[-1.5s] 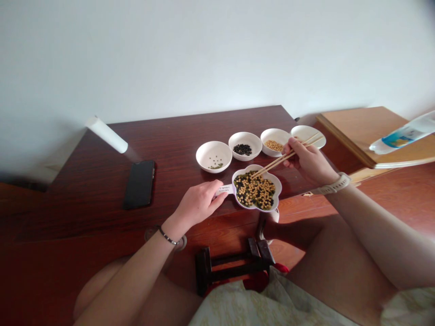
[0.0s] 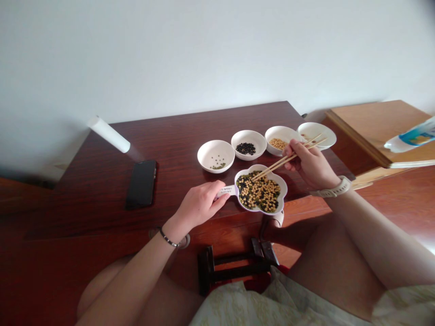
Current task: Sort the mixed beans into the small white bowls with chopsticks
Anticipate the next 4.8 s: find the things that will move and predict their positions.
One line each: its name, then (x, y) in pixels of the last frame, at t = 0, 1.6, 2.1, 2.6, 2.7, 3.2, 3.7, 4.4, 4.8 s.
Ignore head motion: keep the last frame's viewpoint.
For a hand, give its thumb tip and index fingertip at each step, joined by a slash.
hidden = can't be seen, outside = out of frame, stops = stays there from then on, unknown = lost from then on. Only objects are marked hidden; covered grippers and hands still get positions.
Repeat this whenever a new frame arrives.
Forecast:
pair of wooden chopsticks: (288, 158) (291, 157) (307, 147) (319, 141) (322, 139) (308, 151) (308, 155) (304, 156) (288, 161)
right hand: (292, 140)/(289, 155) (293, 141)/(289, 156) (313, 128)/(313, 142) unknown

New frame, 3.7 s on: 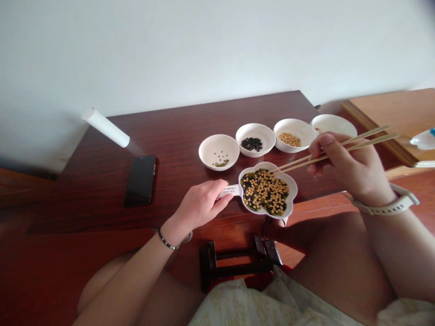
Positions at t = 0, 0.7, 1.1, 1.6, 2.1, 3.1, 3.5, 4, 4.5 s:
pair of wooden chopsticks: (329, 153) (322, 154) (301, 160) (291, 166) (296, 168) (295, 179) stops
right hand: (323, 137)/(315, 156) (316, 138)/(310, 156) (302, 143)/(298, 159) (293, 148)/(293, 163) (296, 151)/(294, 165) (293, 157)/(299, 170) (294, 158)/(297, 175) stops

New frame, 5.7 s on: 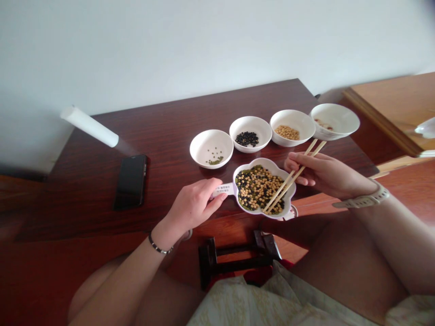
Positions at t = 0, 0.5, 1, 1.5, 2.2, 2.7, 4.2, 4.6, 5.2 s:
pair of wooden chopsticks: (294, 177) (296, 175) (295, 177) (294, 179) (293, 177) (298, 172) (347, 127) (356, 122) (310, 152)
right hand: (290, 155)/(296, 172) (293, 152)/(299, 167) (290, 154)/(296, 172) (288, 155)/(297, 170) (289, 156)/(295, 172) (295, 152)/(301, 166) (357, 103)/(364, 117) (365, 100)/(367, 115) (309, 132)/(306, 152)

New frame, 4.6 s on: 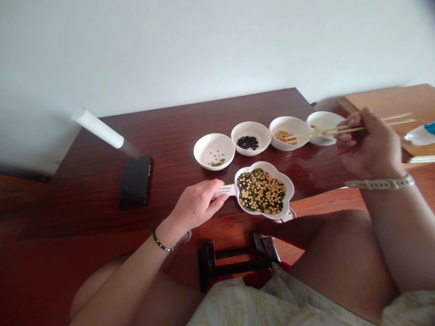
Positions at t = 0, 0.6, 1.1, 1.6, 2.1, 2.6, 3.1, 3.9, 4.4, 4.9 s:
pair of wooden chopsticks: (348, 129) (307, 156) (303, 157) (293, 162) (292, 165) (288, 168) (287, 169) (288, 172) stops
right hand: (355, 110)/(357, 123) (305, 137)/(303, 156) (304, 138)/(302, 154) (296, 143)/(296, 159) (294, 147)/(293, 162) (291, 147)/(292, 161) (292, 148)/(291, 165) (289, 152)/(290, 166) (287, 152)/(292, 167) (289, 154)/(289, 172)

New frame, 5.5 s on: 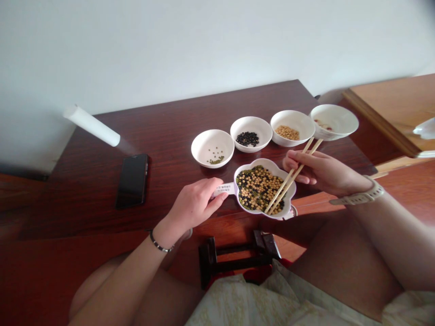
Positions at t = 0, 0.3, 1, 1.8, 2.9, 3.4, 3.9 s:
pair of wooden chopsticks: (293, 176) (292, 175) (292, 175) (304, 133) (288, 172) (288, 173) (287, 177)
right hand: (288, 152)/(295, 172) (288, 152)/(294, 172) (288, 153)/(296, 168) (312, 113)/(317, 124) (286, 148)/(290, 165) (284, 150)/(291, 166) (282, 153)/(290, 166)

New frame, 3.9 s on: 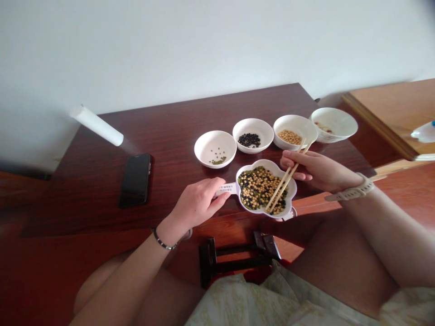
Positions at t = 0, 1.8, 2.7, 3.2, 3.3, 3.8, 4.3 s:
pair of wooden chopsticks: (288, 177) hidden (293, 167) (294, 169) (293, 170) (290, 177) (291, 177)

